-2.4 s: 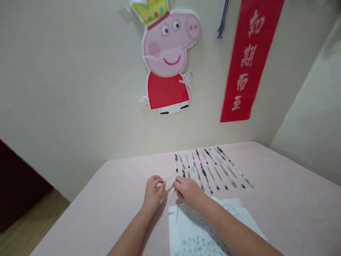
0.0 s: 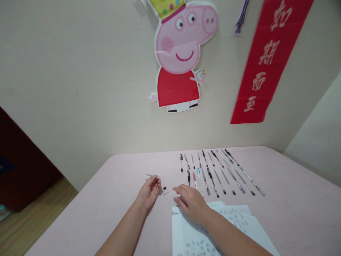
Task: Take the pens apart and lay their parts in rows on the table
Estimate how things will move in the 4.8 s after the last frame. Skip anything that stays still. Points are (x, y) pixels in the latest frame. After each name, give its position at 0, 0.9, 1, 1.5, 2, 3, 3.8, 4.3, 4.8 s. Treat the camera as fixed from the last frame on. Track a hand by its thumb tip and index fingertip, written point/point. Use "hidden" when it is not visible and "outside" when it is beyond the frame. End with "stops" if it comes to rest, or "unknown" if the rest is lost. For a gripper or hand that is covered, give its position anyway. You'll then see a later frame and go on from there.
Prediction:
clear gray pen: (153, 176) (153, 176) (153, 177) (166, 183) (168, 184) (169, 186) stops
black pen end plug: (165, 188) (164, 188) (164, 188) (184, 189) (185, 192) stops
left hand: (157, 177)/(156, 177) (158, 176)/(157, 175) (158, 175)/(157, 175) (172, 184)/(171, 183) (173, 186)/(173, 184) (176, 189)/(175, 186) stops
right hand: (178, 198)/(172, 191) (165, 188)/(164, 189) (166, 187)/(164, 188) (186, 192)/(184, 191) (186, 195)/(184, 194) (186, 194)/(184, 193) (188, 191)/(185, 199) (187, 192)/(186, 197) (186, 193)/(186, 198)

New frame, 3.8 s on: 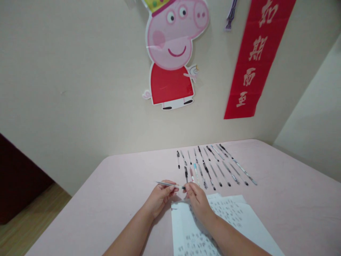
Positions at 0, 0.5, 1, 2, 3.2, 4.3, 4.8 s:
clear gray pen: (168, 184) (168, 184) (168, 184) (169, 184) (169, 185) (201, 191) (208, 200)
left hand: (175, 187)/(174, 184) (175, 187)/(174, 184) (175, 187)/(174, 184) (175, 187)/(175, 185) (175, 186)/(174, 186) (186, 201)/(187, 210) (184, 202)/(185, 211)
right hand: (186, 186)/(184, 194) (186, 188)/(185, 192) (185, 188)/(184, 193) (185, 187)/(186, 196) (183, 190)/(186, 199) (191, 183)/(187, 182) (191, 206)/(193, 213)

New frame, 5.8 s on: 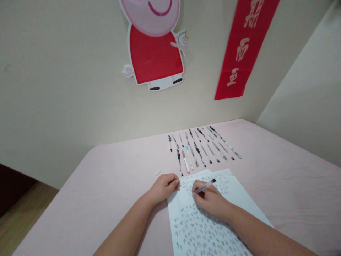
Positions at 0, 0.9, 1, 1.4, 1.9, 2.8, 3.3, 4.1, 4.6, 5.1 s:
clear pen cap: (158, 174) (158, 174) (158, 174) (158, 174) (158, 174) (158, 174) (158, 174) (161, 168) (164, 170) (177, 177)
left hand: (178, 181)/(179, 189) (181, 192)/(183, 193) (183, 198)/(186, 199) (185, 203)/(188, 200) (184, 202)/(188, 201) (186, 202)/(189, 201) (185, 202)/(189, 201) (160, 169)/(165, 168) (162, 172)/(165, 170) (176, 181)/(181, 179)
right hand: (196, 194)/(195, 198) (197, 196)/(195, 199) (196, 196)/(194, 199) (197, 196)/(195, 198) (196, 195)/(195, 199) (196, 191)/(196, 194) (196, 193)/(194, 193) (197, 185)/(195, 186) (196, 182)/(191, 179) (198, 183)/(190, 181)

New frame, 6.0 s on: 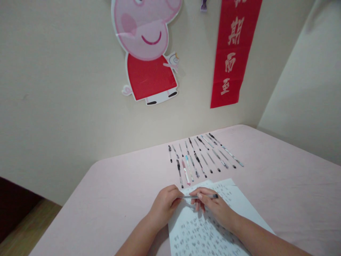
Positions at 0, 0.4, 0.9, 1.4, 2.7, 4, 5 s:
clear gray pen: (199, 197) (198, 197) (189, 202) (171, 185) (170, 178) (170, 178) hidden
bunch of assorted black, pink and blue pens: (206, 162) (206, 162) (206, 162) (206, 162) (206, 162) (199, 165) (172, 167)
left hand: (179, 198)/(184, 201) (180, 197)/(184, 200) (180, 199)/(188, 192) (180, 199)/(176, 185) (167, 184)/(169, 182) (166, 184)/(170, 181) (176, 170)/(168, 166)
right hand: (196, 193)/(189, 198) (195, 196)/(188, 199) (193, 208)/(185, 196) (194, 208)/(185, 194) (194, 207)/(188, 208) (222, 157)/(218, 157) (180, 173)/(177, 175)

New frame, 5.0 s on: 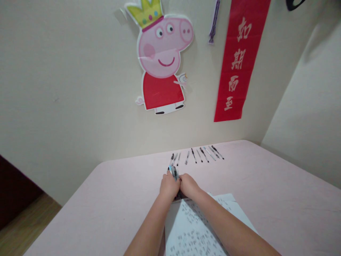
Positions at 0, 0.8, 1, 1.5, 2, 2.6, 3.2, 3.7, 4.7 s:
bunch of assorted black, pink and blue pens: (174, 175) (171, 175) (158, 179) (119, 183) (119, 184) (119, 185) (115, 191) stops
bunch of black and clear pens: (196, 155) (196, 155) (196, 155) (196, 155) (196, 155) (196, 155) (196, 155) (197, 155) (180, 159)
left hand: (178, 178)/(170, 173) (169, 183)/(167, 177) (154, 186)/(154, 181) (116, 188)/(113, 188) (124, 184)/(111, 185) (127, 184)/(113, 184) (171, 195)/(173, 197) (170, 191)/(172, 193) (170, 191)/(171, 194)
right hand: (181, 182)/(178, 183) (181, 182)/(174, 181) (181, 181)/(175, 180) (181, 180)/(175, 180) (181, 180)/(175, 180) (180, 181)/(174, 180) (195, 169)/(191, 167) (222, 157)/(219, 150) (187, 159)/(183, 158)

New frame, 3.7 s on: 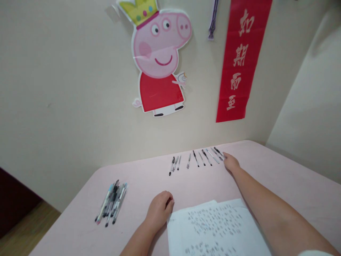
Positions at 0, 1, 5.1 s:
bunch of black and clear pens: (199, 158) (181, 164) (119, 196)
left hand: (171, 201)/(173, 203) (171, 200)/(173, 203) (137, 189)/(133, 183)
right hand: (225, 160)/(222, 152) (188, 163)/(184, 162) unknown

